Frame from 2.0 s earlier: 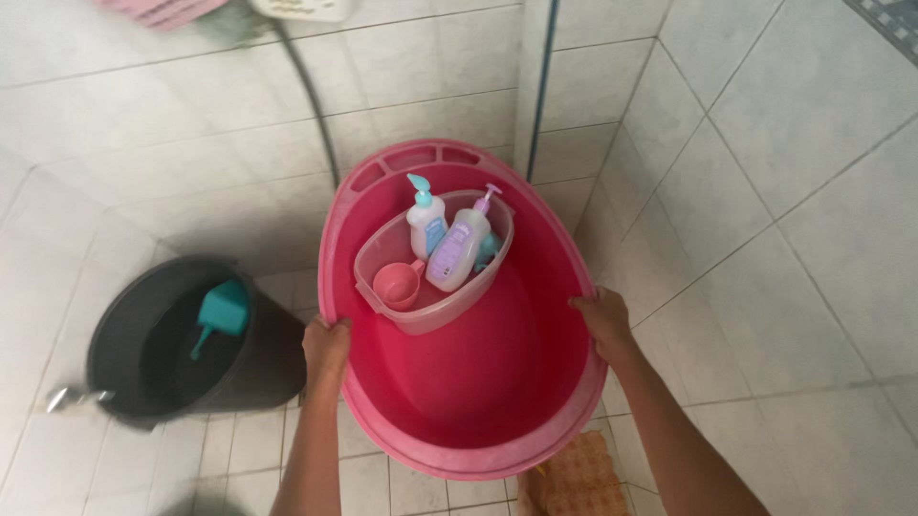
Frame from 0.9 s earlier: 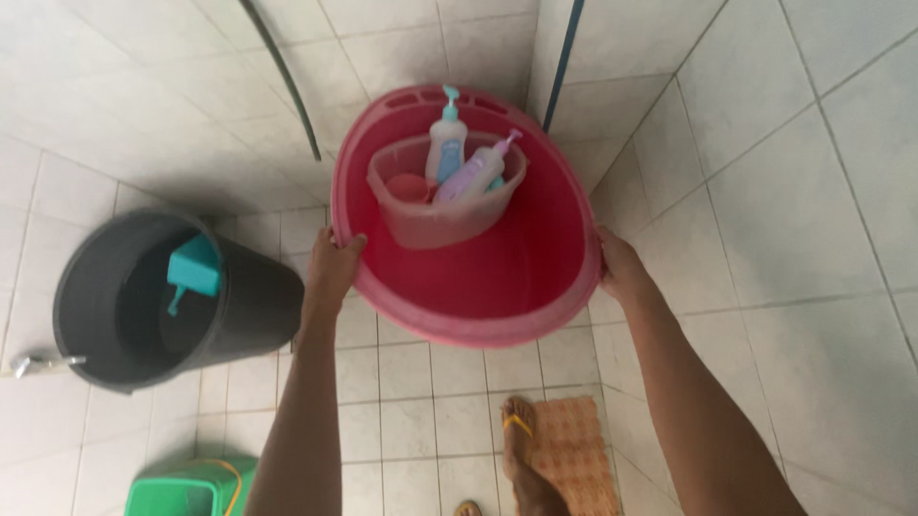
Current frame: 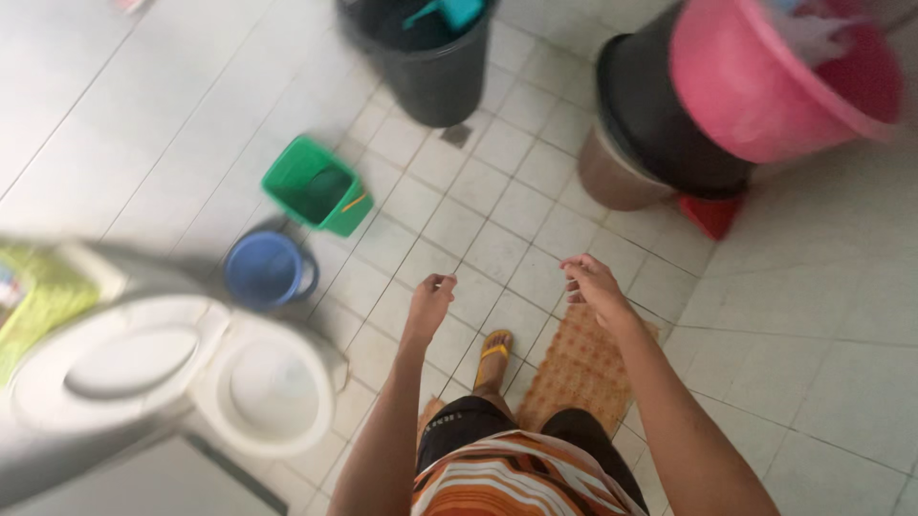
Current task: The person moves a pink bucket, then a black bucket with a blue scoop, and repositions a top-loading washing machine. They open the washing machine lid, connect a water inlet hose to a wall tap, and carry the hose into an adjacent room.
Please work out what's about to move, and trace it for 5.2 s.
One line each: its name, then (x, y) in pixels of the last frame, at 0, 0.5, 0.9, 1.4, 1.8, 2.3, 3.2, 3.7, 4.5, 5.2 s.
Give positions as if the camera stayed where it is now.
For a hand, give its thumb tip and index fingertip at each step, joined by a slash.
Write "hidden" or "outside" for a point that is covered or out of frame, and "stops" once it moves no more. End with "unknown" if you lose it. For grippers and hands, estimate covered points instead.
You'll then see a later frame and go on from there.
orange bath mat: (430, 419) (430, 419) (430, 419) (430, 419) (430, 419) (431, 487) (422, 501) (472, 381) (500, 231) (500, 231)
left hand: (449, 278)/(449, 282) (434, 433)/(433, 429) (385, 504)/(388, 496) outside (413, 499)/(412, 495) (421, 424)/(418, 425) (432, 433)/(433, 432) (439, 409)/(438, 410) (477, 216)/(483, 192) (454, 185)/(455, 175)
right hand: (567, 269)/(560, 270) (512, 404)/(510, 399) (494, 457)/(493, 453) outside/(500, 514) (515, 502)/(518, 497) (495, 460)/(500, 449) (476, 458)/(479, 456) (509, 422)/(511, 422) (527, 231)/(534, 210) (569, 251)/(582, 235)

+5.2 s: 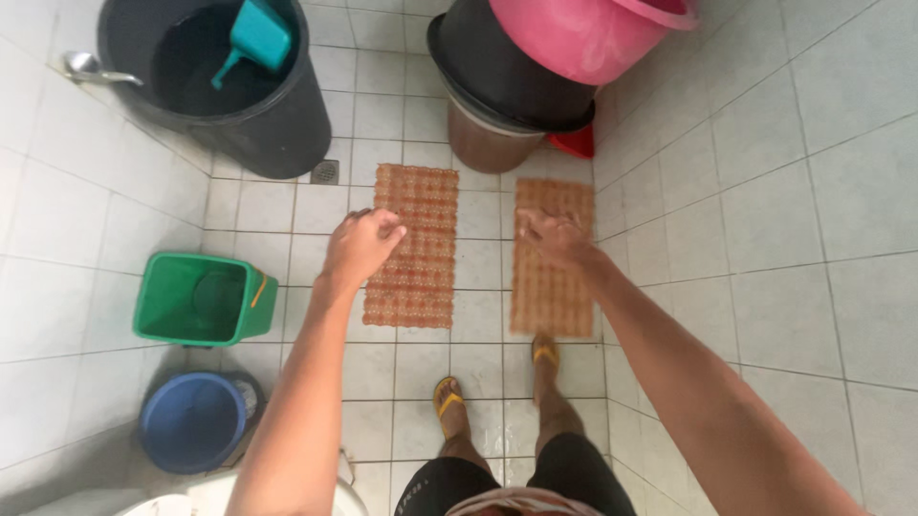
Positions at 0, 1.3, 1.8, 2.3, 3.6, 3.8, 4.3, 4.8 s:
large black bucket with blue scoop: (215, 72) (215, 72) (215, 72) (215, 72) (231, 50) (232, 47) (226, 41) (208, 26)
left hand: (401, 229)/(393, 219) (369, 105)/(346, 102) (239, 85)/(222, 88) (213, 97)/(205, 117) (165, 102)/(164, 122) (165, 101)/(167, 122) (164, 101)/(163, 121) (203, 95)/(160, 72)
right hand: (523, 233)/(522, 214) (395, 89)/(386, 75) (278, 56)/(268, 40) (254, 34)/(252, 27) (297, 2)/(312, 3) (299, 4)/(314, 9) (303, 7)/(318, 6) (270, 51)/(247, 24)

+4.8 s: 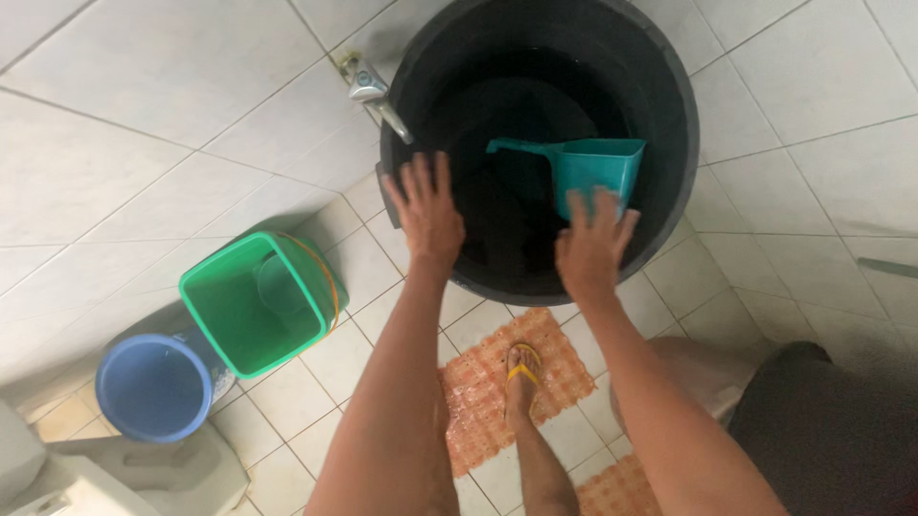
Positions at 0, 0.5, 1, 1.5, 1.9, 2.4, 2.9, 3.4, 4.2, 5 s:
large black bucket with blue scoop: (539, 146) (539, 146) (551, 180) (545, 171) (547, 165) (563, 171) (575, 151) (577, 150) (578, 210) (621, 209)
left hand: (446, 213)/(432, 155) (433, 229)/(418, 181) (414, 200)/(385, 191) (405, 186)/(385, 192) (405, 188)/(391, 197) (445, 248)/(432, 258) (494, 248)/(479, 252) (487, 253)/(473, 269) (430, 221)/(409, 244) (510, 321)/(525, 315)
right hand: (566, 234)/(580, 193) (499, 243)/(500, 211) (648, 245)/(652, 246) (619, 247)/(647, 245) (619, 250)/(657, 245) (673, 216)/(697, 208) (699, 137)/(727, 118) (689, 141)/(728, 133) (676, 274)/(686, 281) (745, 179)/(789, 170)

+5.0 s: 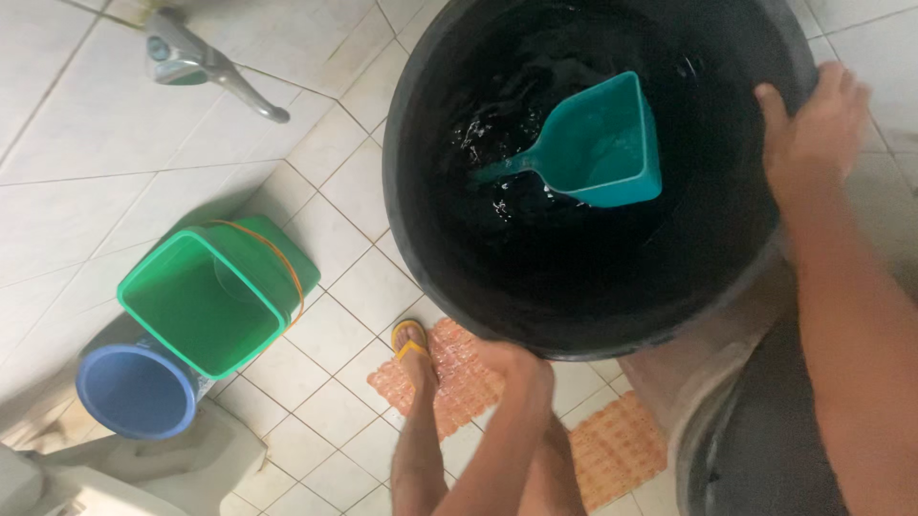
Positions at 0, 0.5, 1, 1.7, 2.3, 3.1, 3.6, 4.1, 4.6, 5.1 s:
large black bucket with blue scoop: (595, 165) (660, 151) (677, 149) (665, 174) (663, 159) (691, 154) (638, 177) (638, 177) (638, 177) hidden
left hand: (472, 313)/(492, 301) (665, 353)/(697, 347) (732, 342)/(766, 344) (697, 315)/(732, 333) (495, 145)/(451, 113) (507, 185)/(488, 188) (403, 318)/(394, 306) outside outside outside
right hand: (768, 95)/(832, 75) outside outside (758, 182)/(789, 136) (790, 253)/(823, 254) (861, 174)/(887, 187) (782, 249)/(799, 216) (357, 496)/(344, 469) outside outside

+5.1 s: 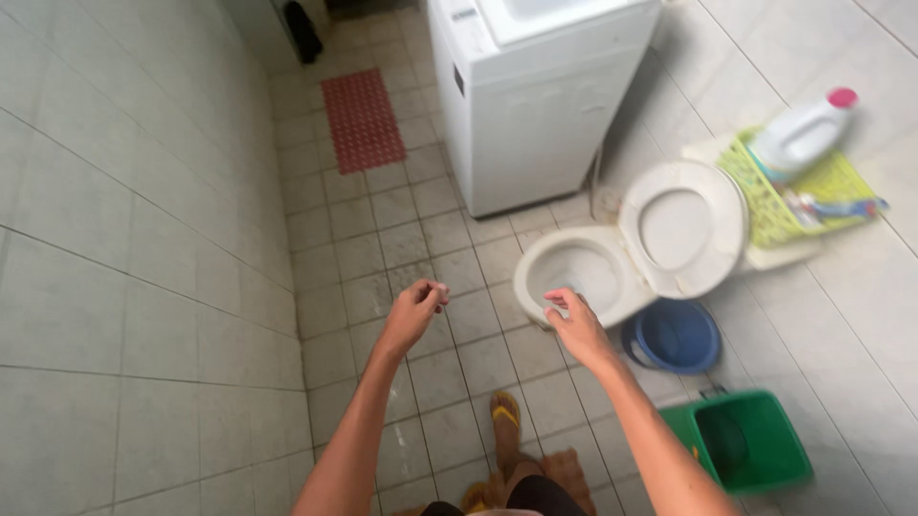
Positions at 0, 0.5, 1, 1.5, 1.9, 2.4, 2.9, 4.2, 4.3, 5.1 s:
white top-loading washing machine: (538, 86) (538, 86) (538, 86) (538, 86) (538, 86) (549, 81) (554, 70) (545, 80) (543, 78) (534, 68)
left hand: (440, 288)/(442, 297) (349, 200)/(359, 208) (350, 30)/(353, 45) outside outside outside outside outside outside outside
right hand: (549, 310)/(549, 296) (461, 183)/(463, 173) (450, 60)/(460, 50) outside outside (555, 42)/(566, 78) (552, 45)/(558, 83) (506, 53)/(500, 78) (506, 53)/(497, 77) (507, 48)/(503, 68)

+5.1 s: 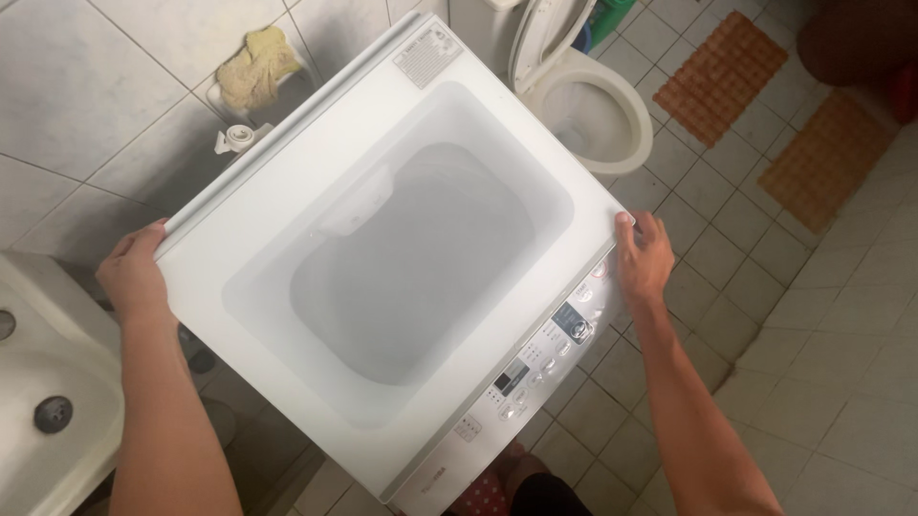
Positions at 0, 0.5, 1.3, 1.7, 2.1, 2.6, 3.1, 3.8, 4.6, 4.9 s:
white top-loading washing machine: (402, 265) (399, 269) (435, 286) (489, 310) (538, 355) (574, 408) (572, 377) (561, 357) (551, 350) (554, 390)
left hand: (158, 228)/(166, 220) (161, 245)/(166, 237) (197, 217)/(204, 208) (296, 189)/(301, 181) (397, 188)/(403, 182) (493, 196)/(501, 194) (504, 173)/(508, 170) (498, 161)/(494, 166) (477, 172)/(471, 174) (478, 222)/(480, 228)
right hand: (621, 216)/(627, 216) (612, 209)/(620, 215) (656, 260)/(657, 270) (719, 349)/(712, 357) (754, 465)/(734, 468) outside outside (732, 234)/(728, 226) (736, 246)/(721, 260) (750, 297)/(733, 314)

